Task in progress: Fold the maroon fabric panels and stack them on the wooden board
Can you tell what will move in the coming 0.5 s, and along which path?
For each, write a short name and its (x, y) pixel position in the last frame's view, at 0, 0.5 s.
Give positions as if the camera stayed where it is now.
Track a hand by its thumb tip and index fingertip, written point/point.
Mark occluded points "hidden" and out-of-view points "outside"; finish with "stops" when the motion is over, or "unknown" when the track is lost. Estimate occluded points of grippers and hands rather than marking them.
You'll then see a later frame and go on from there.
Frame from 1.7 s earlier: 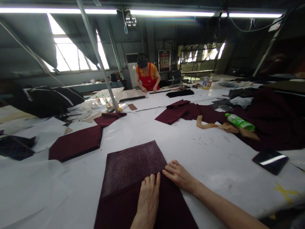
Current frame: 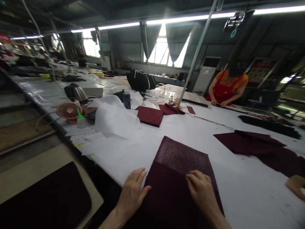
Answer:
left hand: (147, 185)/(148, 173) (130, 216)/(132, 196)
right hand: (190, 179)/(186, 179) (158, 168)/(157, 165)

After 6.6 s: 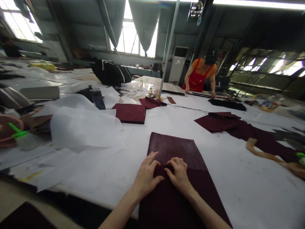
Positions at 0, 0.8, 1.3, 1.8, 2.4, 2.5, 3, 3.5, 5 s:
maroon fabric panel: (179, 200) (183, 200) (180, 197) (177, 192) (177, 191) (177, 191) (177, 192) (180, 194) (187, 201)
left hand: (160, 178)/(161, 168) (165, 175)/(162, 171) (164, 175)/(161, 168) (150, 165)/(153, 165) (150, 169)/(154, 165) (149, 169)/(154, 165) (149, 169)/(153, 166) (149, 167)/(153, 162) (174, 176)/(180, 167)
right hand: (167, 169)/(167, 166) (193, 174)/(194, 164) (168, 169)/(165, 164) (167, 166)/(161, 164) (168, 168)/(160, 165) (168, 168)/(160, 165) (167, 168)/(160, 166) (167, 169)/(160, 167) (195, 172)/(188, 170)

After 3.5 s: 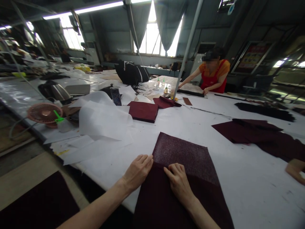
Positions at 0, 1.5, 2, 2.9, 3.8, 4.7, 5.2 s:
maroon fabric panel: (179, 202) (190, 214) (191, 215) (188, 211) (178, 214) outside outside
left hand: (151, 166)/(156, 161) (176, 182)/(185, 174) (187, 186)/(196, 178) (203, 191)/(212, 185) (149, 183)/(149, 169) unknown
right hand: (169, 173)/(163, 168) (201, 183)/(193, 179) (213, 188)/(205, 183) (237, 198)/(226, 189) (180, 175)/(177, 177) (141, 200)/(146, 201) outside

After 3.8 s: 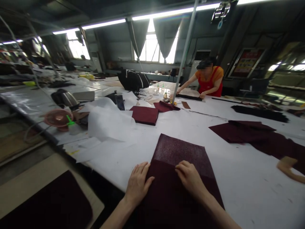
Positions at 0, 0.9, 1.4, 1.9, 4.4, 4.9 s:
maroon fabric panel: (176, 198) (131, 224) (55, 206) outside outside (67, 179)
right hand: (178, 169)/(175, 171) (147, 180)/(150, 182) (1, 180)/(36, 160) outside (79, 216)/(96, 209) (82, 228)/(87, 225)

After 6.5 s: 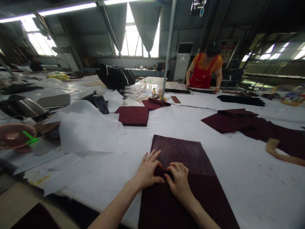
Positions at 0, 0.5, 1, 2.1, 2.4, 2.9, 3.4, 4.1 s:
maroon fabric panel: (183, 202) (183, 206) (182, 210) (180, 202) (179, 202) (180, 202) (182, 203) (185, 208)
left hand: (162, 182)/(161, 169) (161, 180)/(163, 172) (163, 177)/(163, 175) (152, 169)/(155, 169) (151, 172)/(155, 170) (151, 174)/(155, 170) (149, 174)/(153, 171) (155, 180)/(162, 169)
right hand: (168, 174)/(167, 172) (170, 179)/(168, 179) (178, 179)/(176, 171) (167, 170)/(162, 170) (168, 172)/(160, 170) (168, 174)/(160, 171) (167, 175)/(160, 172) (173, 175)/(166, 172)

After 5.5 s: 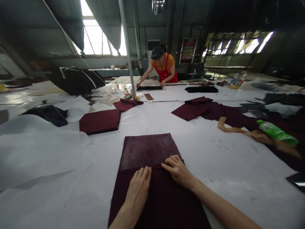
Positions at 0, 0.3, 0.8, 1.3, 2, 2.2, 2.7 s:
left hand: (144, 180)/(151, 168) (150, 178)/(158, 166) (160, 175)/(166, 165) (166, 173)/(172, 163) (168, 172)/(176, 163) (168, 173)/(175, 163) (123, 189)/(124, 176)
right hand: (166, 168)/(161, 166) (172, 167)/(166, 165) (177, 166)/(171, 164) (180, 166)/(175, 163) (189, 165)/(184, 163) (184, 167)/(178, 162) (173, 168)/(171, 168)

